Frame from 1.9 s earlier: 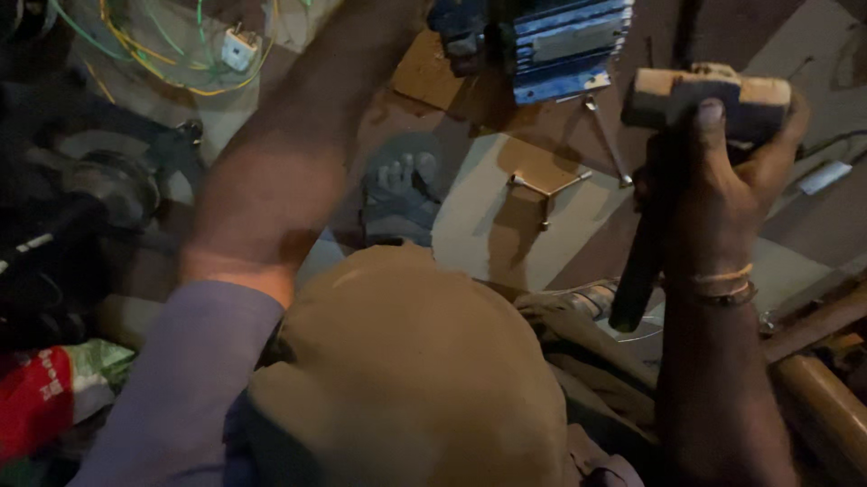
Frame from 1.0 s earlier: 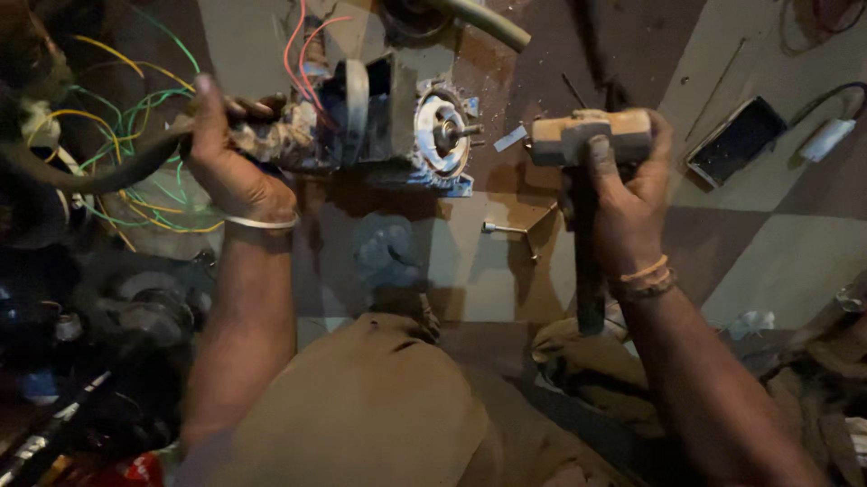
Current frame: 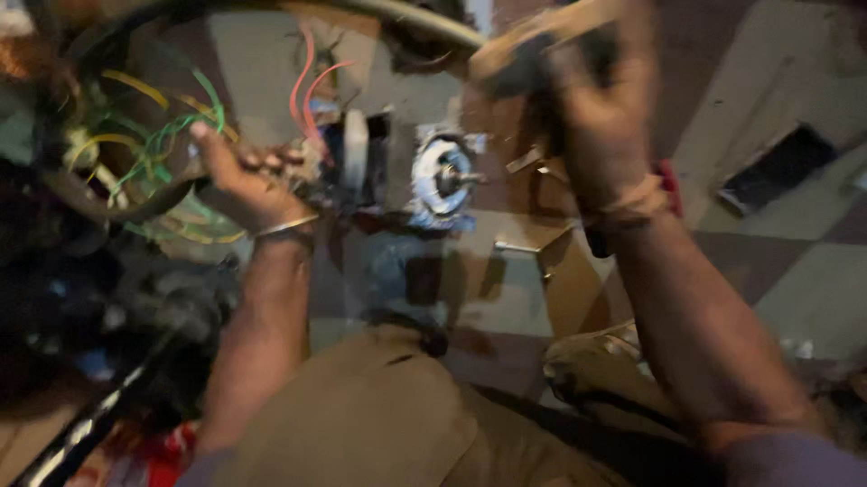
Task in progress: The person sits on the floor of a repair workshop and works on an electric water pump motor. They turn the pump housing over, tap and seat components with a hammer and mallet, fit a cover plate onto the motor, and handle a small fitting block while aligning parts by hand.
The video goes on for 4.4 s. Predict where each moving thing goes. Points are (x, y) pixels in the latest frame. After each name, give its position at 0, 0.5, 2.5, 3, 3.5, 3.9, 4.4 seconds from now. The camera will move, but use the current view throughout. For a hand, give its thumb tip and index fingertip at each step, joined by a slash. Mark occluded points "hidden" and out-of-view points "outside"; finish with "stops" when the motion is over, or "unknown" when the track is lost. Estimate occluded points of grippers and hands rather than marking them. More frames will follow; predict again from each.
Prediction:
blue electric pump motor with hose: (390, 169) (388, 173) hidden hidden (433, 171) (416, 159) (409, 168)
square-headed club hammer: (549, 54) (506, 91) (517, 291) (528, 286) (484, 286) (465, 298) (467, 296)
left hand: (165, 110)/(235, 146) (184, 112)/(244, 147) unknown
right hand: (553, 66)/(573, 30) (524, 99)/(562, 37) (497, 308)/(514, 268) (511, 306)/(536, 265) (489, 314)/(499, 263) (484, 298)/(479, 275) (471, 189)/(493, 191)

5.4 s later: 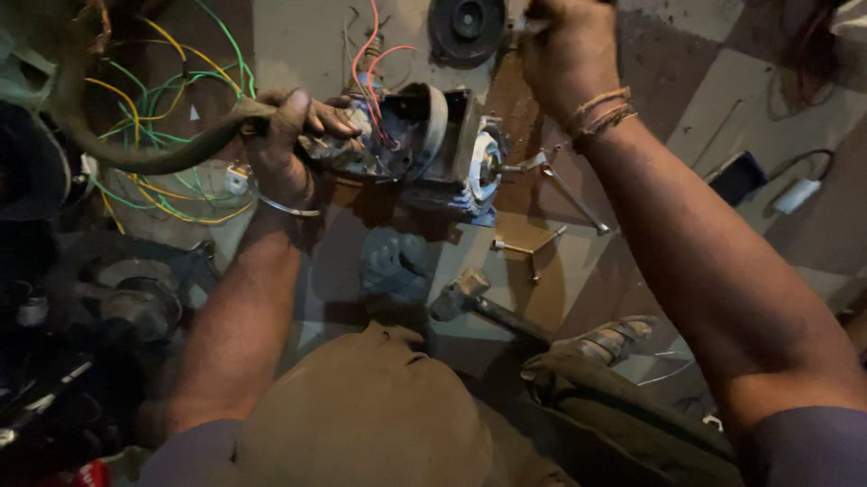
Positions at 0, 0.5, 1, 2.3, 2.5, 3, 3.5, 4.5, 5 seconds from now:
round rusty blue cover plate: (467, 23) (495, 39) (515, 51) (629, 124) (631, 124) (638, 135) (534, 201) (543, 170) (518, 162)
left hand: (299, 77)/(309, 102) (295, 94)/(313, 120) (284, 109)/(293, 124) (285, 163)/(281, 151) (285, 163)/(278, 147) (292, 161)/(284, 148) (504, 253)/(496, 216) (531, 232)/(517, 204) (498, 203)/(473, 150)

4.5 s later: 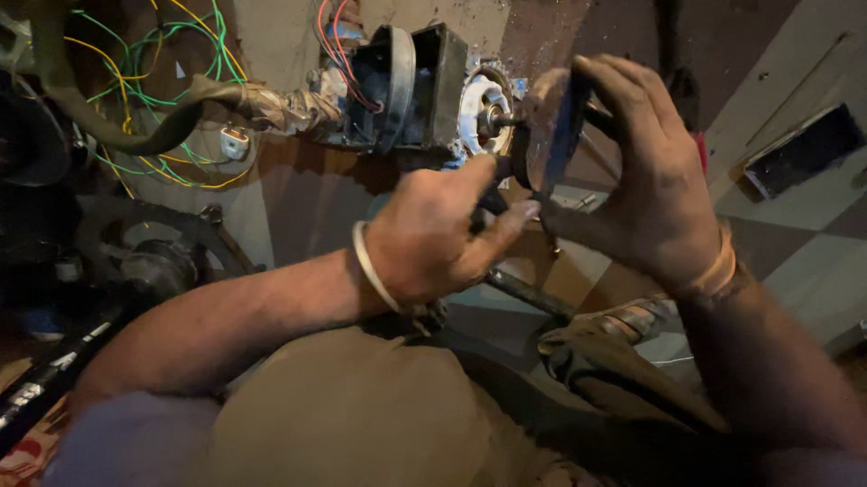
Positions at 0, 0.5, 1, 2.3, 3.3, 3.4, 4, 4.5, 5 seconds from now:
blue electric pump motor with hose: (423, 101) (423, 101) (425, 100) (415, 112) (408, 101) (416, 95) (414, 117) (376, 132) (364, 132)
round rusty blue cover plate: (553, 133) (526, 121) (508, 112) (508, 117) (509, 107) (512, 102) (503, 112) (453, 154) (431, 157)
left hand: (531, 212)/(518, 176) (488, 177)/(455, 110) (491, 171)/(474, 120) (491, 179)/(482, 169) (484, 180)/(485, 147) (497, 180)/(489, 119) (456, 109)/(470, 47) (400, 137)/(409, 83) (375, 133)/(400, 84)
right hand: (530, 202)/(581, 64) (527, 183)/(541, 55) (522, 167)/(520, 53) (532, 169)/(516, 42) (527, 185)/(521, 20) (512, 186)/(520, 20) (488, 185)/(516, 45) (439, 210)/(480, 87) (422, 210)/(463, 91)

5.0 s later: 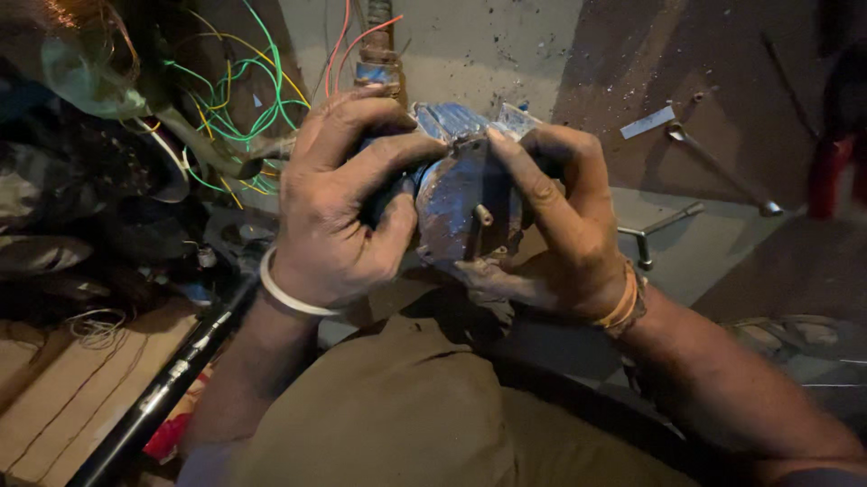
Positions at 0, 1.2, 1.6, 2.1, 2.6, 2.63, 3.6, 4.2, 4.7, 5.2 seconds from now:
blue electric pump motor with hose: (406, 169) (412, 185) (393, 187) (389, 189) (386, 198) (387, 199) (400, 201) (400, 190) (397, 196) (386, 201)
round rusty blue cover plate: (469, 210) (467, 212) (460, 216) (459, 216) (457, 212) (458, 211) (460, 215) (464, 214) (458, 215) (452, 218)
slim round-headed hammer: hidden hidden hidden hidden hidden hidden hidden hidden (813, 42) (649, 371)
left hand: (404, 193)/(425, 143) (392, 192)/(422, 152) (394, 199)/(414, 157) (398, 200)/(404, 141) (433, 214)/(418, 145) (435, 214)/(420, 145) (429, 214)/(413, 154) (429, 208)/(415, 148) (424, 204)/(412, 154) (419, 204)/(409, 155)
right hand: (463, 259)/(502, 139) (457, 255)/(480, 152) (453, 268)/(463, 154) (454, 261)/(459, 154) (461, 243)/(461, 151) (460, 243)/(459, 149) (540, 216)/(535, 200) (670, 139)/(666, 131) outside (601, 314)/(596, 308)

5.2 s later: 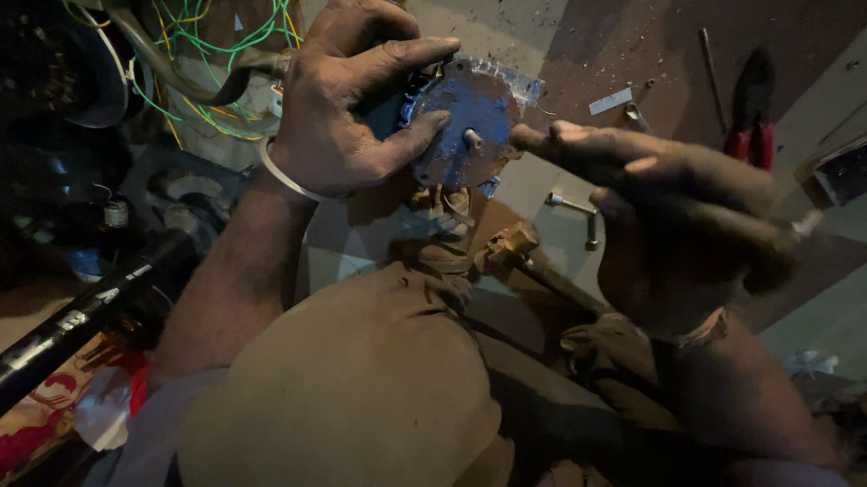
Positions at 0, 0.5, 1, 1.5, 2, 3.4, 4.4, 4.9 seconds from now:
blue electric pump motor with hose: (404, 106) (399, 102) (398, 102) (394, 104) (397, 93) (401, 90) (399, 79) (394, 89)
round rusty blue cover plate: (465, 131) (461, 123) (459, 123) (454, 126) (459, 121) (463, 118) (464, 111) (458, 117)
slim round-headed hammer: (671, 200) (593, 193) (630, 201) (632, 189) (680, 210) (615, 271) (582, 162) (706, 210)
left hand: (431, 119)/(441, 54) (429, 118)/(438, 51) (428, 118)/(437, 48) (429, 119)/(433, 47) (430, 116)/(433, 53) (440, 113)/(355, 15) (432, 100)/(344, 5) (430, 106)/(342, 8)
right hand: (608, 195)/(616, 172) (572, 208)/(566, 179) (556, 177)/(550, 140) (524, 167)/(517, 140) (523, 184)/(523, 160) (622, 285)/(562, 202) (585, 210)/(577, 130) (610, 193)/(606, 153)

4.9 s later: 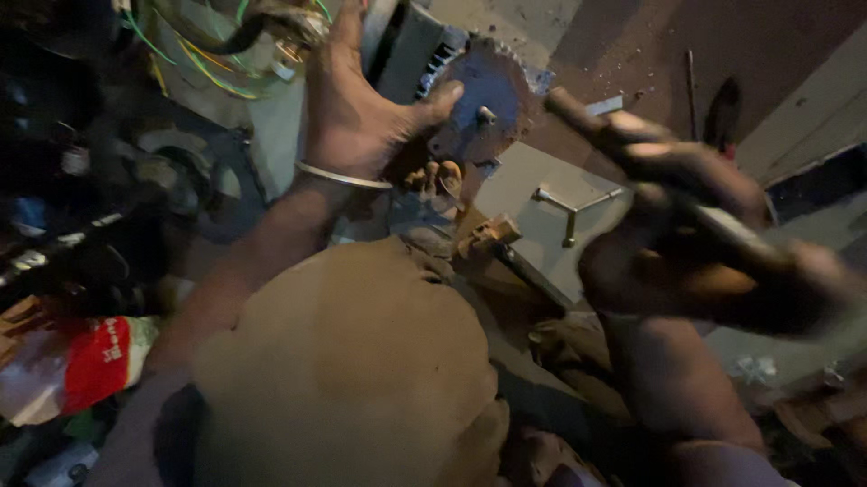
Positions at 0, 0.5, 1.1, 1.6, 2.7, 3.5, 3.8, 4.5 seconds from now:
blue electric pump motor with hose: (427, 70) (422, 68) (426, 69) (420, 65) (417, 53) (439, 44) (437, 38) (431, 23)
round rusty blue cover plate: (481, 106) (478, 105) (482, 99) (475, 98) (482, 89) (503, 76) (504, 74) (503, 66)
slim round-headed hammer: (691, 203) (672, 168) (693, 160) (622, 110) (672, 127) (636, 191) (578, 176) (575, 144)
left hand: (457, 91)/outside (455, 93)/outside (456, 123)/outside (451, 116)/outside (461, 107)/outside (476, 79)/outside (475, 81)/outside (473, 69)/outside
right hand: (614, 184)/(614, 149) (597, 153)/(623, 112) (610, 140)/(641, 102) (579, 127)/(622, 96) (643, 73)/(728, 38) (594, 207)/(575, 209) (572, 203)/(558, 191) (581, 187)/(561, 198)

